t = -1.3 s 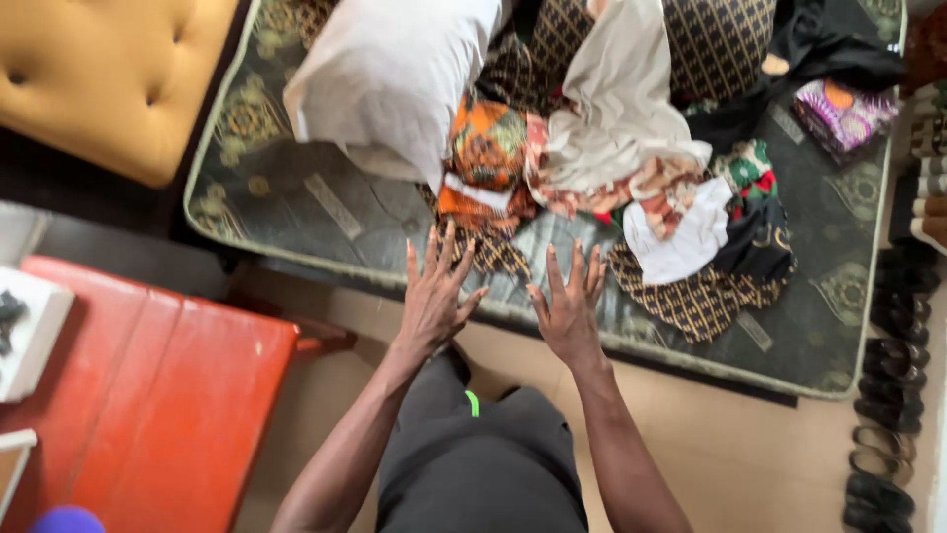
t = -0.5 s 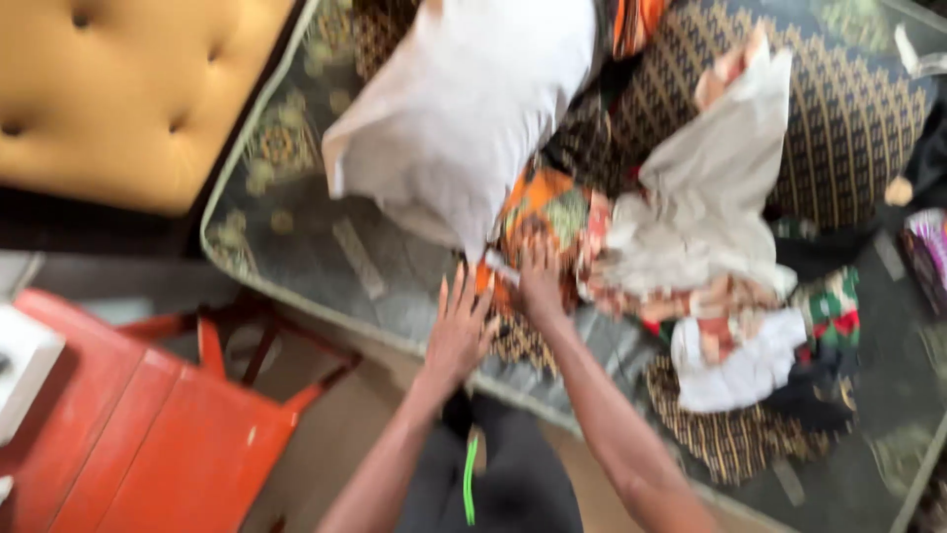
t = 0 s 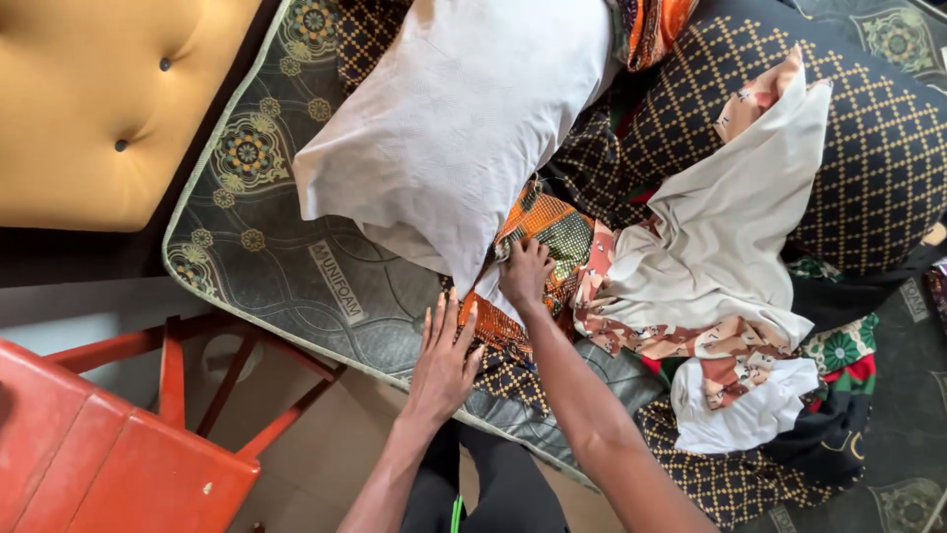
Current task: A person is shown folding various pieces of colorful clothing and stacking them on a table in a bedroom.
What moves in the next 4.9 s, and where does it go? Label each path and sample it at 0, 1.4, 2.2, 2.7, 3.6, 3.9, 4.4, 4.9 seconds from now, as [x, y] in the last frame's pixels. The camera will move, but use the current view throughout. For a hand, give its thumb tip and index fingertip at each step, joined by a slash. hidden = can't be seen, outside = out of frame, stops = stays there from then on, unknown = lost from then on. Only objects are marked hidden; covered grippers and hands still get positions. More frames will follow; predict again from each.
orange and green diamond-patterned cloth: [550, 244] [446, 398] outside outside outside outside stops
left hand: [482, 350]/[472, 308] [392, 506]/[377, 439] outside outside outside outside outside outside
right hand: [505, 260]/[512, 248] [516, 443]/[502, 396] outside outside outside outside outside outside

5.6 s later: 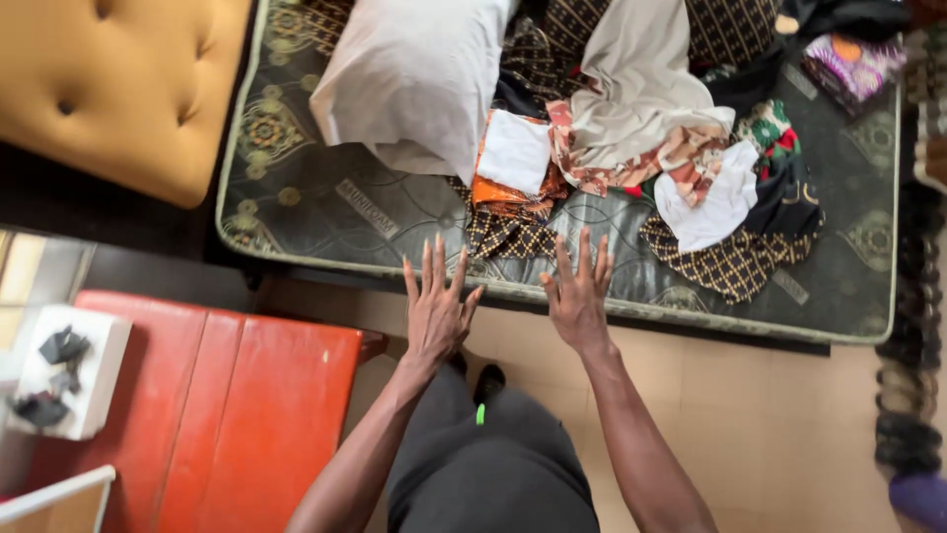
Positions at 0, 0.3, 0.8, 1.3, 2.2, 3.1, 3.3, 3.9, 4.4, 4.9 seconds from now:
folded white cloth: [513, 151] [513, 151] [513, 151] [508, 139] [468, 196] [308, 505] outside outside outside outside
left hand: [479, 291]/[461, 248] [487, 205]/[477, 161] [494, 143]/[481, 116] [496, 131]/[479, 111] [446, 202]/[450, 180] outside outside outside outside outside
right hand: [543, 276]/[558, 238] [547, 207]/[566, 175] [533, 140]/[549, 116] [520, 137]/[528, 136] [489, 147]/[477, 144] [302, 486]/[297, 471] outside outside outside outside

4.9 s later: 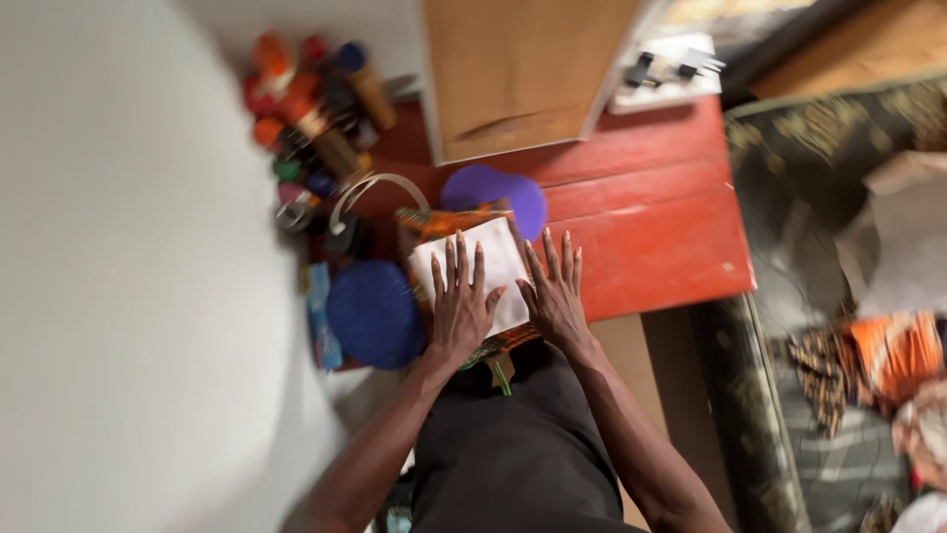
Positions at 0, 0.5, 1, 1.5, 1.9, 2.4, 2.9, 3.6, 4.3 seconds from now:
folded orange printed shorts: [894, 355] [894, 355] [894, 355] [894, 355] [894, 355] [937, 395] outside outside [784, 308]
left hand: [506, 288]/[479, 246] [738, 359]/[753, 312] [937, 435]/outside outside [920, 380]/[934, 368] [902, 380]/[876, 371] outside/[931, 420] outside [739, 325]/[752, 314]
right hand: [520, 284]/[530, 243] [773, 383]/[818, 360] outside outside outside outside outside outside [900, 324]/[846, 295]

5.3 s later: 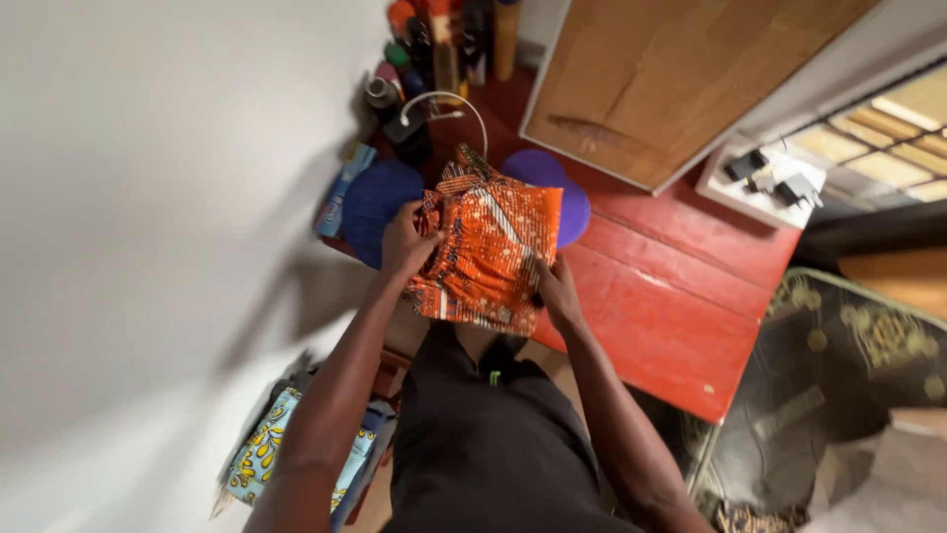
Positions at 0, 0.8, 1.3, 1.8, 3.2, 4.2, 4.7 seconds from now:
folded orange printed shorts: [487, 253] [462, 241] stops
left hand: [446, 236]/[421, 203] [462, 244]/[464, 201] [514, 278]/[523, 229] [667, 529]/[729, 500] outside outside outside
right hand: [537, 257]/[532, 252] [481, 243]/[506, 214] [527, 276]/[563, 251] outside outside outside outside

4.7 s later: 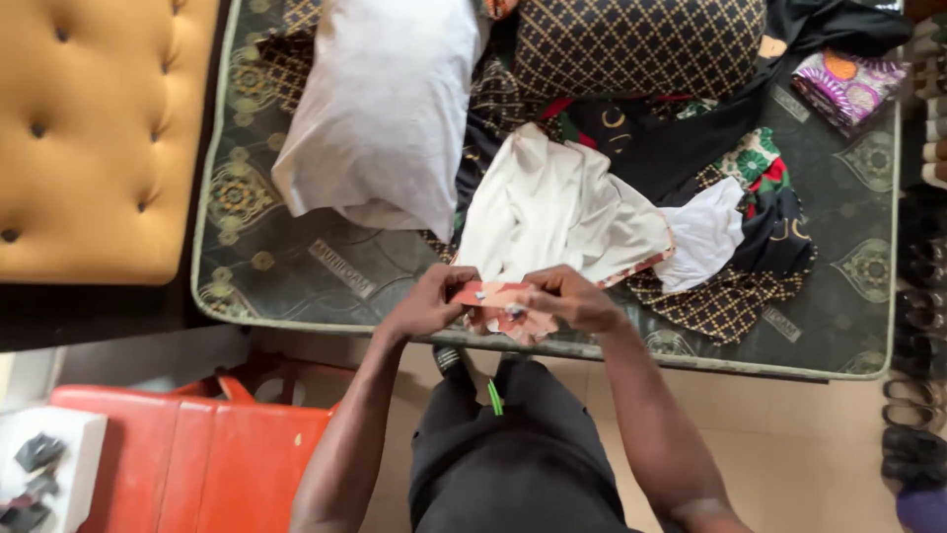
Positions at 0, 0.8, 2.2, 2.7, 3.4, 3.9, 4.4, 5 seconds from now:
peach camouflage garment with cream lining: [540, 237] [445, 358] [342, 461] [392, 429] [454, 455] [476, 482] [452, 470] outside
left hand: [470, 307]/[473, 300] [404, 472]/[428, 423] outside outside outside outside outside outside
right hand: [522, 300]/[512, 307] outside outside outside outside outside outside outside

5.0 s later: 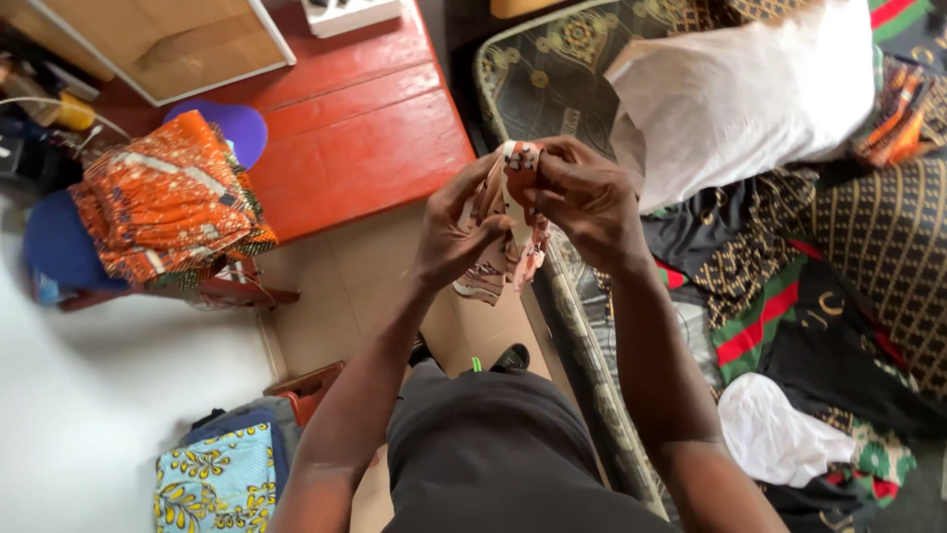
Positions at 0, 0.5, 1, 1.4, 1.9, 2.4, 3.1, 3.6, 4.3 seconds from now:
peach camouflage garment with cream lining: [503, 222] [534, 219] [560, 232] [545, 240] [543, 263] [524, 269] [539, 256] [550, 244] [484, 206]
left hand: [510, 222]/[496, 153] [551, 207]/[525, 176] [570, 199]/[555, 170] [569, 183]/[572, 160] [558, 228]/[592, 215] [546, 239]/[574, 193] [520, 246]/[539, 234] [552, 276]/[566, 254] [483, 128]/[495, 127]
right hand: [526, 194]/[519, 152] [547, 194]/[537, 163] [574, 218]/[570, 193] [560, 251]/[576, 234] [584, 254]/[604, 238] [556, 241]/[554, 228] [570, 233]/[575, 210] [562, 210]/[573, 182] [497, 335]/[486, 315]

